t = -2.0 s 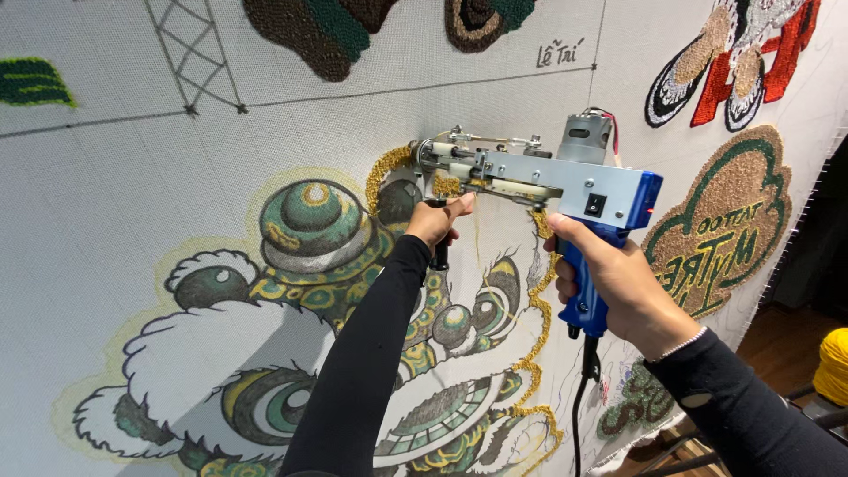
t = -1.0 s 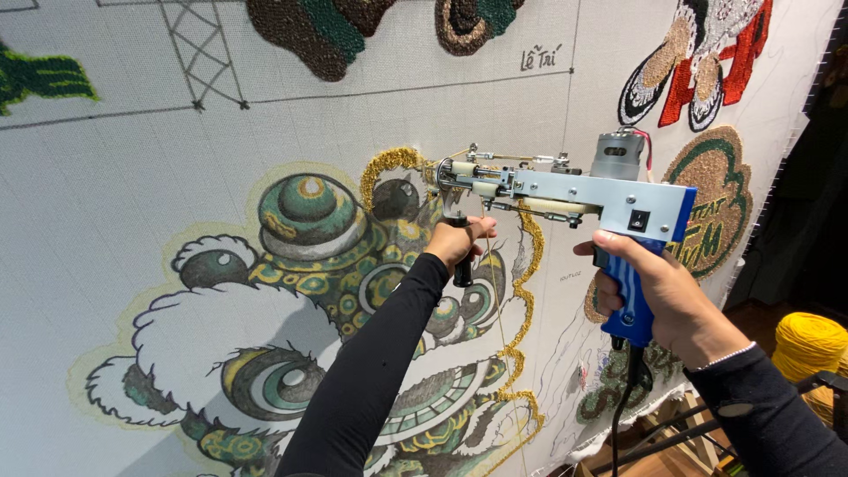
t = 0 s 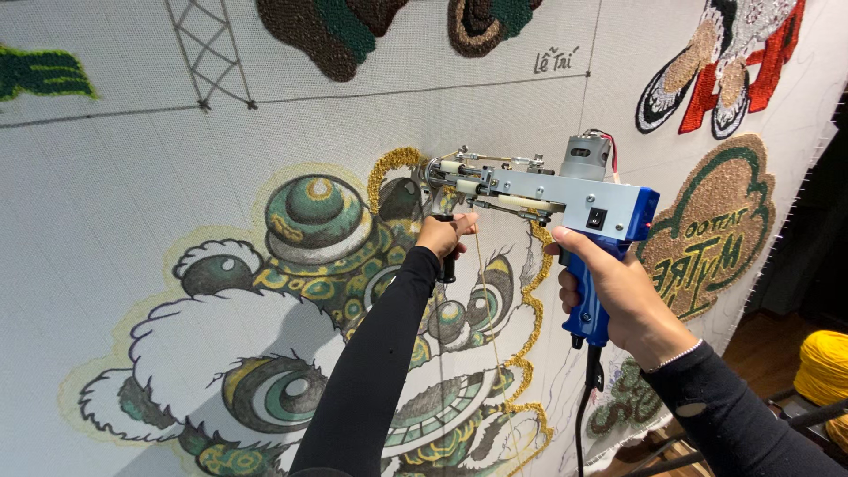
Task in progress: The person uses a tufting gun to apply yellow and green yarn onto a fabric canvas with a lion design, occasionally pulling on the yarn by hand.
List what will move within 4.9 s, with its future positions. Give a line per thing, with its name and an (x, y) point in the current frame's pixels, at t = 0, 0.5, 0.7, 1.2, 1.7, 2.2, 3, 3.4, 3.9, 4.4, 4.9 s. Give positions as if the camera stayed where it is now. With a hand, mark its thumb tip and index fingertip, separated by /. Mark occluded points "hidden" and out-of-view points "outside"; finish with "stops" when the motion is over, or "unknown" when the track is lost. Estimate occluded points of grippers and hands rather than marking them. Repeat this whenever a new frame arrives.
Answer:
blue and silver tufting gun: (572, 196) (554, 199) (551, 198) (568, 186) (613, 199) (627, 208) (587, 204) (553, 206) (556, 196) (604, 202) (645, 203)
strand of yellow yarn: (484, 291) (473, 282) (467, 277) (467, 267) (506, 287) (496, 306) (481, 296) (467, 286) (461, 277) (511, 278) (513, 290)
left hand: (473, 216)/(469, 228) (460, 212)/(456, 221) (458, 209)/(457, 216) (469, 200)/(469, 200) (499, 210)/(501, 221) (505, 227)/(507, 234) (482, 222)/(478, 233) (460, 214)/(455, 228) (460, 203)/(457, 211) (489, 211)/(489, 225) (513, 215)/(513, 217)
right hand: (558, 233)/(552, 254) (538, 230)/(537, 252) (533, 229)/(534, 251) (549, 221)/(542, 243) (613, 240)/(585, 255) (631, 250)/(601, 268) (579, 241)/(566, 260) (537, 237)/(535, 261) (541, 227)/(538, 254) (600, 242)/(576, 258) (649, 250)/(615, 267)

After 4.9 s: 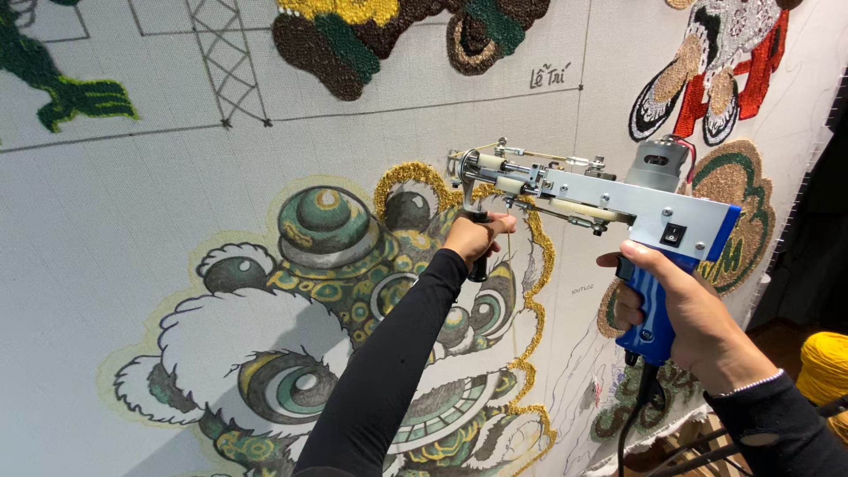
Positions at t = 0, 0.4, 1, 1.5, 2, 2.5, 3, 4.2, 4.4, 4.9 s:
blue and silver tufting gun: (631, 207) (608, 219) (597, 216) (551, 212) (544, 205) (564, 199) (645, 200) (531, 406) (534, 443) (550, 464)
strand of yellow yarn: (511, 291) (512, 309) (499, 301) (481, 299) (462, 282) (469, 278) (524, 292) outside (810, 357) (725, 329)
left hand: (511, 220)/(512, 223) (503, 241)/(503, 246) (496, 235)/(494, 242) (470, 223)/(469, 233) (458, 214)/(456, 222) (477, 210)/(478, 212) (518, 215)/(525, 220) (481, 363)/(481, 355) (490, 385)/(490, 368) (487, 395)/(485, 391)
right hand: (627, 249)/(600, 265) (606, 259)/(587, 276) (588, 253)/(574, 271) (535, 246)/(533, 262) (524, 233)/(528, 257) (545, 229)/(538, 248) (650, 247)/(625, 262) outside (816, 287)/(787, 292) (726, 318)/(721, 340)

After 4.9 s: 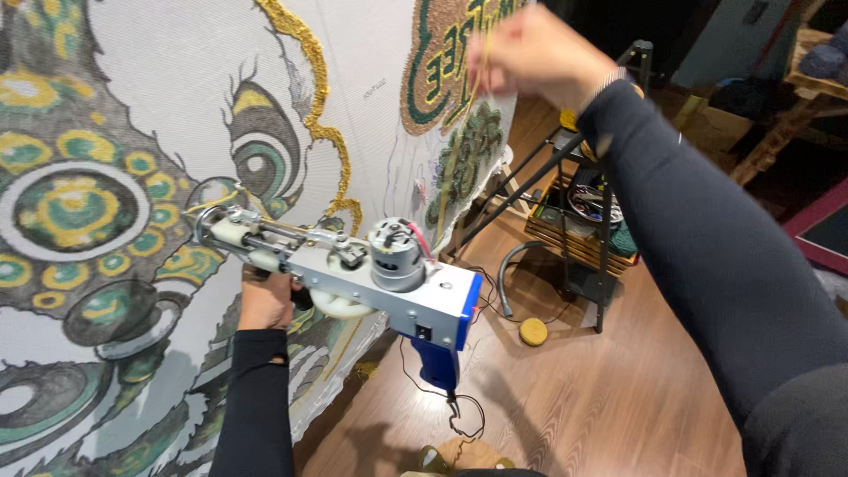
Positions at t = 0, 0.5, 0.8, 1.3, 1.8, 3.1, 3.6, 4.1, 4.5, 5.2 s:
blue and silver tufting gun: (378, 291) (402, 242) (415, 205) (417, 170) (419, 149) outside outside outside outside outside
strand of yellow yarn: (477, 82) (346, 303) (352, 280) (352, 302) (353, 294) (257, 172) (245, 174) (244, 175) (222, 164) (172, 158)
left hand: (291, 264)/(286, 260) (302, 249)/(299, 255) (315, 234)/(311, 237) (323, 222)/(327, 226) (322, 213)/(323, 215) (186, 50)/(172, 42) (178, 43)/(165, 39) (160, 46)/(154, 40) (120, 42)/(139, 62) (89, 45)/(105, 60)
right hand: (475, 68)/(477, 97) (493, 259)/(457, 227) (442, 243)/(441, 247) (434, 202)/(444, 214) (439, 185)/(434, 193) outside/(317, 22) outside/(302, 23) outside/(271, 33) (164, 25)/(205, 55) (117, 21)/(166, 69)

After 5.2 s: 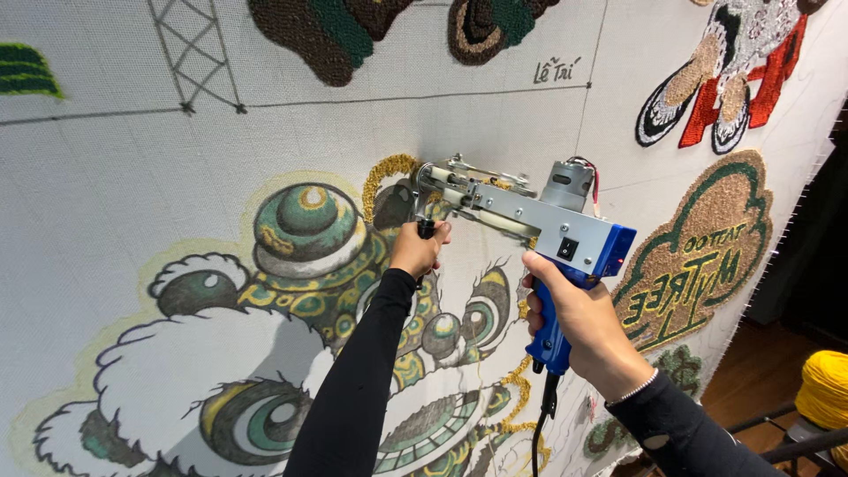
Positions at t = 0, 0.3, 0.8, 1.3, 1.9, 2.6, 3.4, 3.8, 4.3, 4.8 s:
blue and silver tufting gun: (547, 221) (549, 213) (599, 210) (699, 224) (636, 219) (566, 230) (562, 202) (619, 200) (646, 229) (486, 310)
strand of yellow yarn: (448, 298) (469, 281) (480, 300) (529, 321) (500, 330) (479, 319) (465, 290) (500, 305) (507, 337) (438, 381)
left hand: (447, 226)/(444, 232) (447, 216)/(445, 221) (484, 223)/(485, 223) (533, 236)/(534, 239) (498, 241)/(499, 252) (479, 226)/(480, 232) (467, 207)/(469, 211) (497, 217)/(503, 223) (501, 252)/(505, 248) (387, 338)/(388, 336)
right hand: (530, 258)/(531, 281) (530, 251)/(532, 272) (589, 252)/(573, 266) (708, 273)/(671, 287) (643, 264)/(620, 284) (569, 281)/(579, 295) (553, 247)/(560, 263) (616, 247)/(596, 248) (693, 261)/(662, 250) (452, 200)/(460, 189)

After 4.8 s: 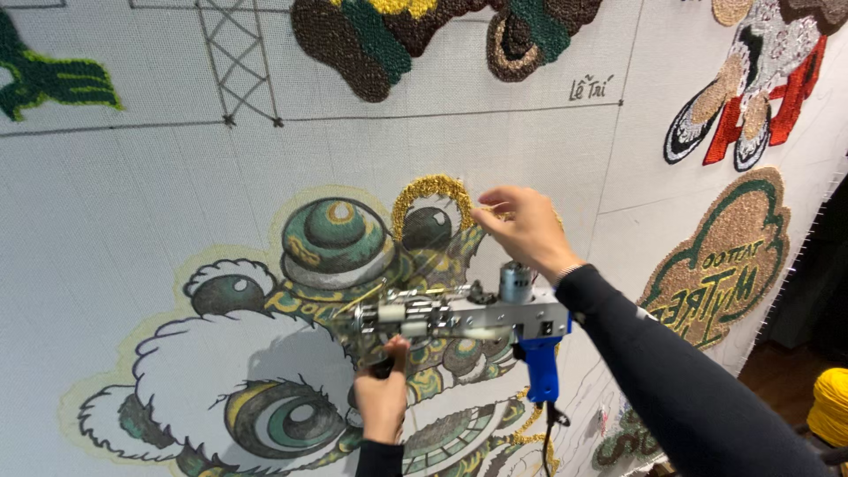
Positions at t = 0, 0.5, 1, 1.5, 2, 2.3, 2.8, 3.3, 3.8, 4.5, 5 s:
blue and silver tufting gun: (501, 321) (473, 341) (477, 360) (469, 369) (533, 360) (555, 372) (531, 352) (383, 372) outside outside outside
strand of yellow yarn: (450, 390) (383, 427) (388, 440) (378, 460) (424, 472) (450, 470) (443, 446) outside outside outside outside
left hand: (402, 344)/(402, 341) (375, 367)/(374, 368) (373, 386)/(370, 381) (362, 394)/(360, 393) (414, 381)/(416, 383) (433, 386)/(439, 383) (418, 375)/(423, 370) (270, 424)/(270, 420) outside outside outside
right hand: (473, 210)/(482, 200) (462, 199)/(471, 197) (458, 220)/(465, 208) (486, 250)/(478, 238) (568, 389)/(551, 386) (629, 381)/(565, 379) outside (692, 446)/(715, 451) (667, 335)/(674, 338) (518, 406)/(522, 406) outside

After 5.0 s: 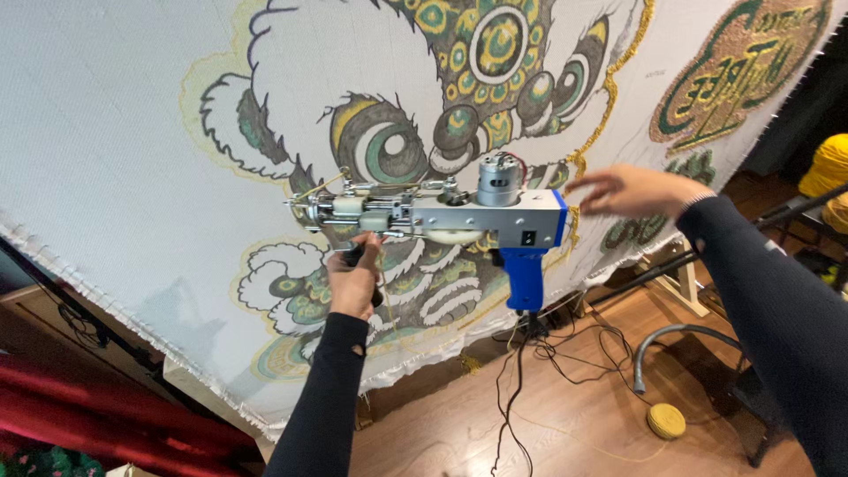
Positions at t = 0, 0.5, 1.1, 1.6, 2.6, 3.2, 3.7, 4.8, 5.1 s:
blue and silver tufting gun: (480, 221) (572, 135) (625, 116) (638, 89) (634, 50) (611, 22) (604, 16) (605, 26) (604, 36)
strand of yellow yarn: (514, 338) (505, 281) (495, 217) (503, 210) (491, 179) (477, 168) (474, 162) (465, 173) (469, 175)
left hand: (375, 240)/(378, 237) (466, 170)/(467, 172) (503, 131)/(505, 137) (513, 126)/(512, 132) (499, 84)/(485, 86) (481, 57)/(476, 66) (473, 58)/(469, 67) (468, 63)/(463, 76) (464, 72)/(459, 84)
right hand: (579, 212)/(569, 187) (613, 166)/(594, 178) (643, 129)/(623, 155) (666, 101)/(636, 135) (654, 75)/(625, 102) (625, 42)/(604, 69) (615, 35)/(595, 66) (611, 50)/(585, 85) (609, 61)/(581, 96)

